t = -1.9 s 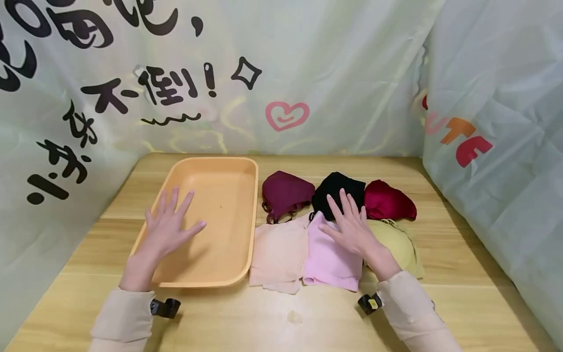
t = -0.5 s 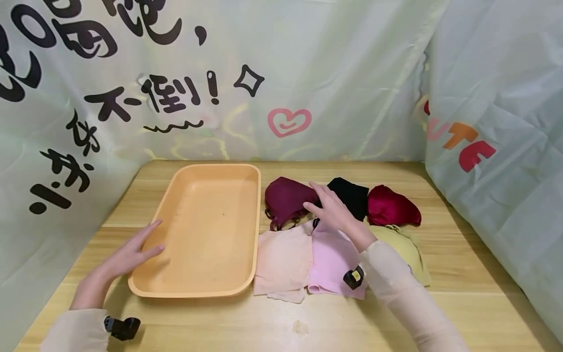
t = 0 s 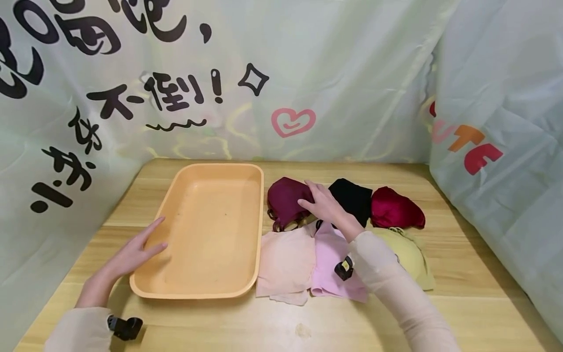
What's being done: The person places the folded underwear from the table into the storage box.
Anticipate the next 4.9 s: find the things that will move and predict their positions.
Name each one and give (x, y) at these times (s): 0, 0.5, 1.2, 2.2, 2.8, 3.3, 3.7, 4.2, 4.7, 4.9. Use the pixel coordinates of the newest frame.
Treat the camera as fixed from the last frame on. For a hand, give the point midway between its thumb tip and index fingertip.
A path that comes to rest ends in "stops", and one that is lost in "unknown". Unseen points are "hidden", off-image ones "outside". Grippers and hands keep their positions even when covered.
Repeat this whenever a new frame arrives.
burgundy bra: (289, 198) (289, 198) (287, 202) (291, 185) (284, 164) (252, 178) (239, 187) (232, 201) (230, 203) (227, 204)
right hand: (307, 190) (302, 190) (303, 194) (309, 175) (303, 156) (271, 169) (254, 176) (245, 185) (242, 188) (241, 190)

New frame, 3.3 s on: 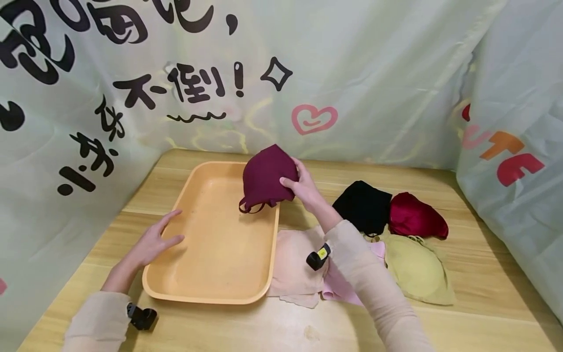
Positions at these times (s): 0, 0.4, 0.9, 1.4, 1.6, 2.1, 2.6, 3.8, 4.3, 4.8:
burgundy bra: (269, 175) (256, 183) (247, 196) (246, 198) stops
right hand: (289, 167) (271, 173) (262, 182) (259, 184) (257, 186) (260, 186) (274, 179) (297, 208) (297, 223) (301, 246)

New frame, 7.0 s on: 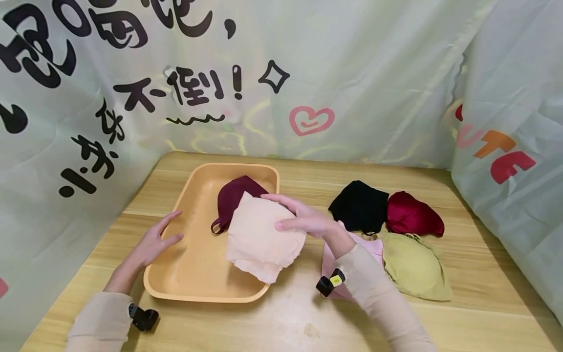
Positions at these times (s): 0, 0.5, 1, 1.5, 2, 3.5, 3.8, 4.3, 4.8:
peach folded bra: (265, 236) (234, 244) (234, 267) (236, 264) stops
right hand: (270, 212) (239, 223) (230, 258) (237, 255) (244, 244) (315, 192) (324, 191) (346, 194) (369, 198)

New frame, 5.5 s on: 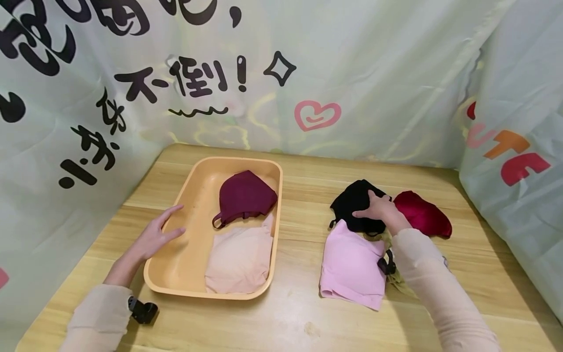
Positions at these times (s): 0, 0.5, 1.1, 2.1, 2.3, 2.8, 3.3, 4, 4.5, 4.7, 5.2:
black bra: (358, 205) (355, 206) (356, 200) (354, 187) (351, 185) (339, 182) (329, 179) (314, 177) (304, 180) (300, 181) (289, 185)
right hand: (370, 202) (371, 199) (375, 187) (376, 175) (374, 173) (360, 169) (351, 166) (336, 165) (324, 166) (320, 168) (308, 172)

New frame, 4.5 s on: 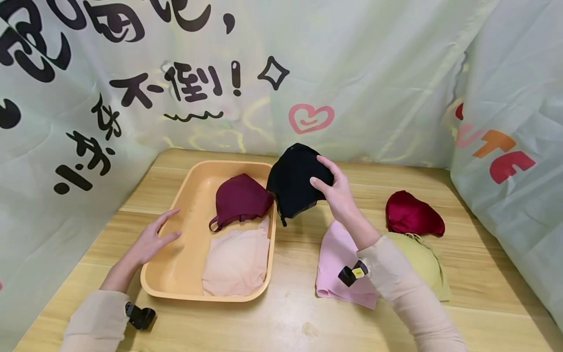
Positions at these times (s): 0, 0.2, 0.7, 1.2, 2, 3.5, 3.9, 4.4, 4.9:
black bra: (298, 180) (294, 182) (283, 186) (265, 194) (241, 190) stops
right hand: (319, 168) (315, 169) (302, 173) (282, 178) (257, 175) (256, 179) (263, 184) (275, 189) (288, 196)

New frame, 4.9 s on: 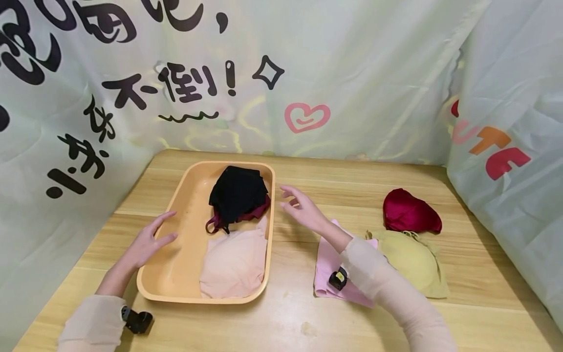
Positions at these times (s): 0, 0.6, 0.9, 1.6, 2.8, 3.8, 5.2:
right hand: (285, 196) (304, 201) (311, 204) (327, 216) (339, 253) (341, 245) (330, 244)

